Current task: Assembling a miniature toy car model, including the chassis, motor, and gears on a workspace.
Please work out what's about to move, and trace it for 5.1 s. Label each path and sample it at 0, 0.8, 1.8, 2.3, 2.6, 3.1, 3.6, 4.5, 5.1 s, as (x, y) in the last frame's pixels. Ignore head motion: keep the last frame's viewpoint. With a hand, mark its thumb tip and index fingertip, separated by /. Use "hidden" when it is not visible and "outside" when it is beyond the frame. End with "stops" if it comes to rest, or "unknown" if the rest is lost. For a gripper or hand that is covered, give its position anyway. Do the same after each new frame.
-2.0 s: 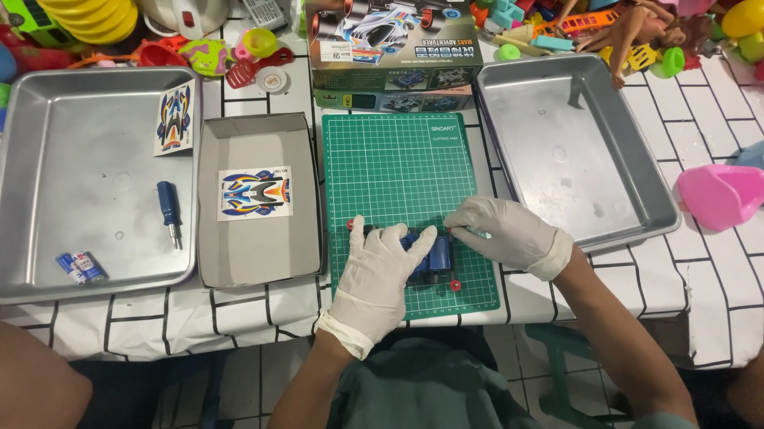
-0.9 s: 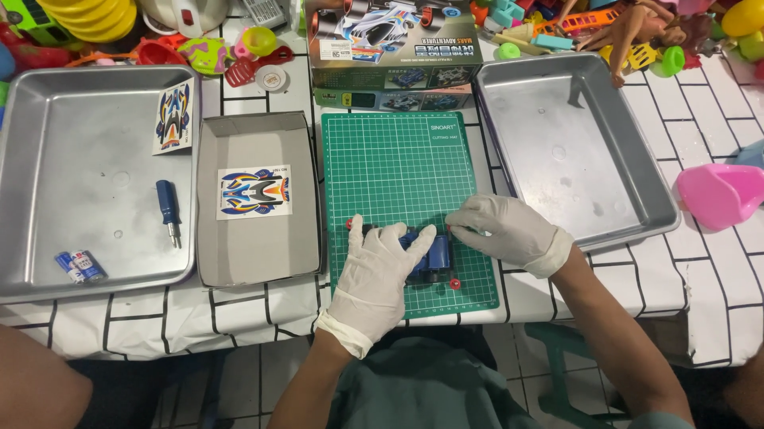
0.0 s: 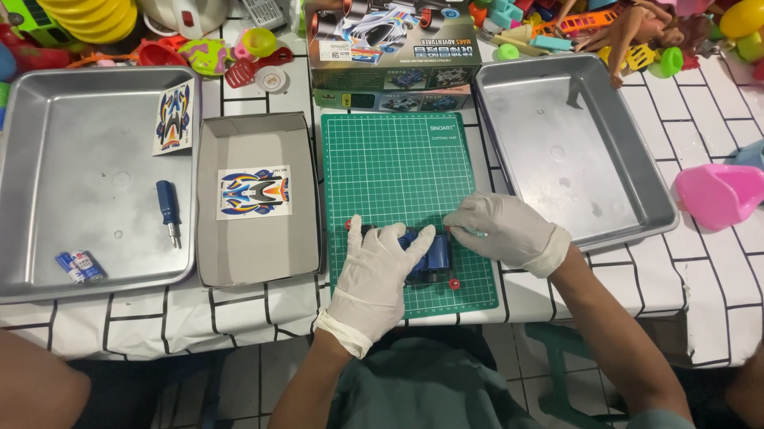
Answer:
blue toy car: (413, 254) (421, 229) (432, 232) (426, 229) (415, 239) (417, 239) (419, 246) stops
blue-handled screwdriver: (168, 210) (168, 210) (254, 182) (489, 170) (479, 143) (476, 147) (463, 151) (457, 156) (458, 157)
left hand: (391, 285)/(431, 230) (442, 227)/(449, 235) (260, 198)/(251, 193) (477, 253)/(443, 190) (456, 272)/(438, 231) (436, 263)/(425, 215) (448, 279)/(426, 223) (446, 284)/(422, 229) (439, 281)/(433, 235)
right hand: (454, 228)/(450, 226) (479, 204)/(479, 179) (569, 179)/(565, 153) (486, 168)/(491, 139) (470, 149)/(505, 109) (467, 159)/(497, 113) (455, 166)/(472, 121) (445, 169)/(477, 121) (444, 172)/(465, 122)

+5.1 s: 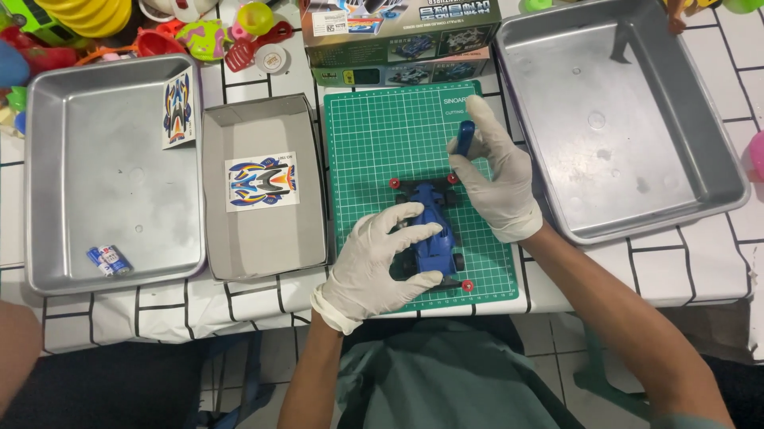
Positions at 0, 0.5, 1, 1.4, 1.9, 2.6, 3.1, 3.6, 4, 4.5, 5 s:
blue toy car: (430, 235) (429, 221) (426, 181) (426, 177) (426, 177) (425, 183) (431, 185) (431, 186) (432, 188) (437, 189) (432, 237)
blue-handled screwdriver: (462, 143) (477, 150) (516, 185) (501, 191) (495, 193) (493, 215) (452, 229) (447, 228) (442, 241) (538, 159) (427, 149)
left hand: (444, 280)/(437, 230) (439, 265)/(430, 214) (440, 222)/(426, 176) (416, 201)/(422, 171) (417, 199)/(422, 168) (424, 208)/(422, 177) (441, 220)/(430, 190) (436, 217)/(433, 186) (438, 216)/(430, 190) (450, 233)/(430, 188) (435, 287)/(424, 238)
right hand: (451, 157)/(471, 100) (448, 159)/(464, 128) (507, 192)/(551, 139) (497, 202)/(531, 149) (491, 204)/(517, 153) (473, 219)/(513, 175) (448, 236)/(469, 186) (440, 238)/(453, 189) (449, 246)/(457, 205) (524, 159)/(596, 107) (423, 155)/(431, 96)

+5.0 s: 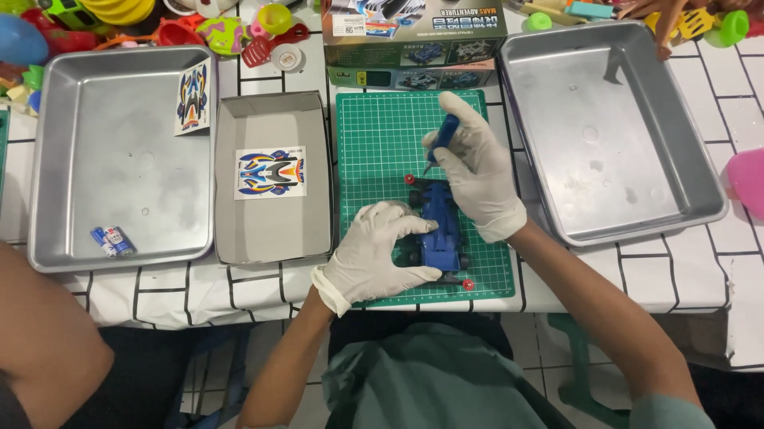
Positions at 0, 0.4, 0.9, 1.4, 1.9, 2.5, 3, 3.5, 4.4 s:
blue toy car: (437, 230) (435, 229) (434, 229) (434, 231) (442, 224) (443, 232) (452, 221) (476, 198) (440, 244)
blue-handled screwdriver: (442, 141) (418, 141) (417, 143) (417, 151) (440, 170) (136, 188) (151, 210) stops
open cardboard box with sticker sheet: (275, 178) (275, 178) (275, 178) (275, 178) (275, 178) (275, 178) (272, 180) (272, 202) (426, 220)
left hand: (439, 277)/(430, 229) (440, 272)/(428, 228) (440, 273)/(427, 227) (440, 276)/(430, 228) (433, 213)/(418, 161) (138, 199)/(138, 211) (310, 225)/(269, 227) (266, 307)/(271, 298) (358, 291)/(362, 278)
right hand: (434, 150)/(445, 94) (415, 152)/(418, 101) (413, 153)/(416, 104) (394, 168)/(411, 126) (434, 178)/(443, 152) (489, 214)/(405, 192) (471, 231)/(453, 212) (487, 232)/(461, 190) (456, 264)/(439, 193)

